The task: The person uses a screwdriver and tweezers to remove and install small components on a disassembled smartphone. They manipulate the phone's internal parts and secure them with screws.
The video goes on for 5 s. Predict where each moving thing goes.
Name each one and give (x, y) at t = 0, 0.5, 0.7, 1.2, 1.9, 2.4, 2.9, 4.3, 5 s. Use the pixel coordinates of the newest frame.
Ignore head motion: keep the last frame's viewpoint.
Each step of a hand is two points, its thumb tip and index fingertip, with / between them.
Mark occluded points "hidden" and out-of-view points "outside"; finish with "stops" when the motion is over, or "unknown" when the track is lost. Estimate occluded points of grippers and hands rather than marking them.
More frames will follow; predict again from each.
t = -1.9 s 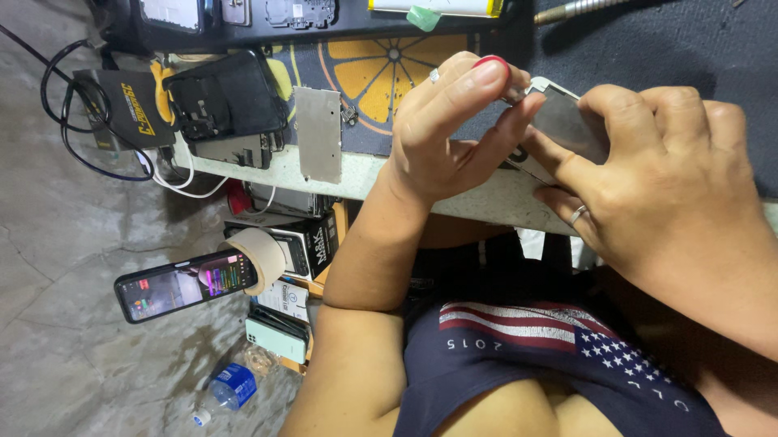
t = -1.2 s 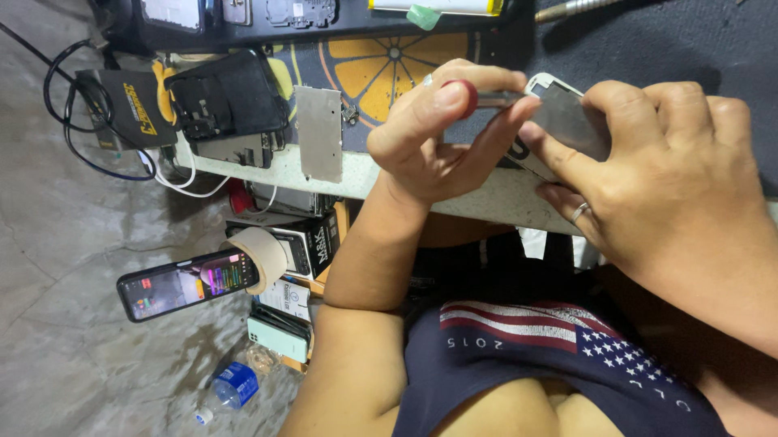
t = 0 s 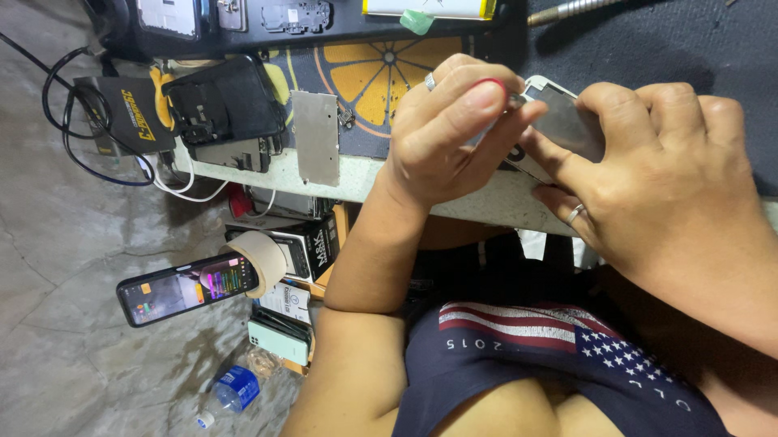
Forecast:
silver precision screwdriver with red cap: (508, 96) (502, 71) (485, 70) (451, 51) (463, 30) (448, 4) (455, 19) (407, 54) (414, 61)
white phone screen assembly with metal back: (571, 138) (570, 136) (571, 136) (592, 136) (592, 136) (574, 129) (570, 135) (572, 148) (587, 149)
left hand: (537, 107)/(512, 70) (529, 92)/(478, 29) (519, 87)/(438, 23) (503, 86)/(382, 11) (510, 43)/outside (485, 29)/outside (490, 39)/outside (448, 56)/(333, 32) (459, 68)/(346, 36)
right hand: (552, 196)/(537, 140) (557, 194)/(536, 138) (551, 192)/(531, 132) (567, 136)/(580, 101) outside (549, 142)/(551, 68) (544, 146)/(542, 85) (571, 119)/(525, 94) (570, 127)/(557, 106)

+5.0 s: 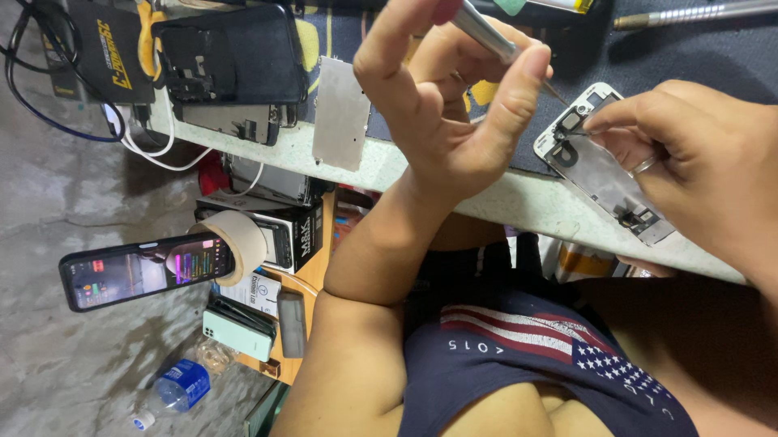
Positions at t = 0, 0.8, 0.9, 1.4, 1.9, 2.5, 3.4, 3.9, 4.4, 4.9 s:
silver precision screwdriver with red cap: (498, 44) (541, 63) (542, 63) (551, 61) (559, 68) (609, 105) (602, 89) (587, 104) (594, 93) (588, 91)
white phone screen assembly with metal back: (614, 164) (618, 156) (622, 157) (617, 153) (680, 125) (702, 116) (689, 125) (671, 159) stops
left hand: (534, 61)/(441, 1) (571, 76)/(496, 15) (573, 75)/(498, 17) (578, 76)/(513, 16) (577, 82)/(539, 15) (621, 112)/(664, 39) (612, 101)/(615, 73) (594, 115)/(612, 91) (598, 105)/(624, 75) (597, 108)/(613, 81)
right hand: (602, 140)/(597, 118) (588, 188)/(573, 146) (587, 201)/(575, 150) (609, 191)/(567, 146) (641, 167)/(622, 106) (656, 162)/(675, 92) (639, 168)/(667, 100) (690, 99)/(691, 76) (701, 79)/(694, 61) outside

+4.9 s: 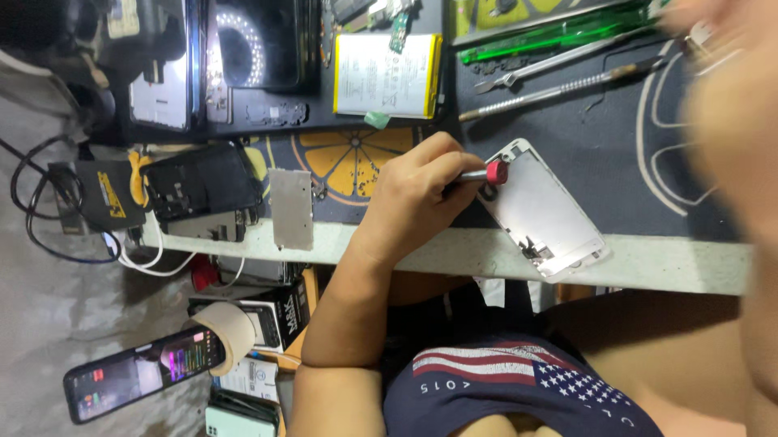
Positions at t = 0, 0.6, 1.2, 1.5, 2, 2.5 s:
silver precision screwdriver with red cap: (466, 177) (468, 193) (448, 225) stops
white phone screen assembly with metal back: (540, 211) (524, 200) (534, 210) stops
left hand: (478, 187)/(478, 169) (467, 188)/(489, 163) (444, 215)/(466, 197) (447, 211)/(466, 199) stops
right hand: (599, 88)/(610, 54) (514, 254)/(511, 197) (526, 251)/(504, 192) stops

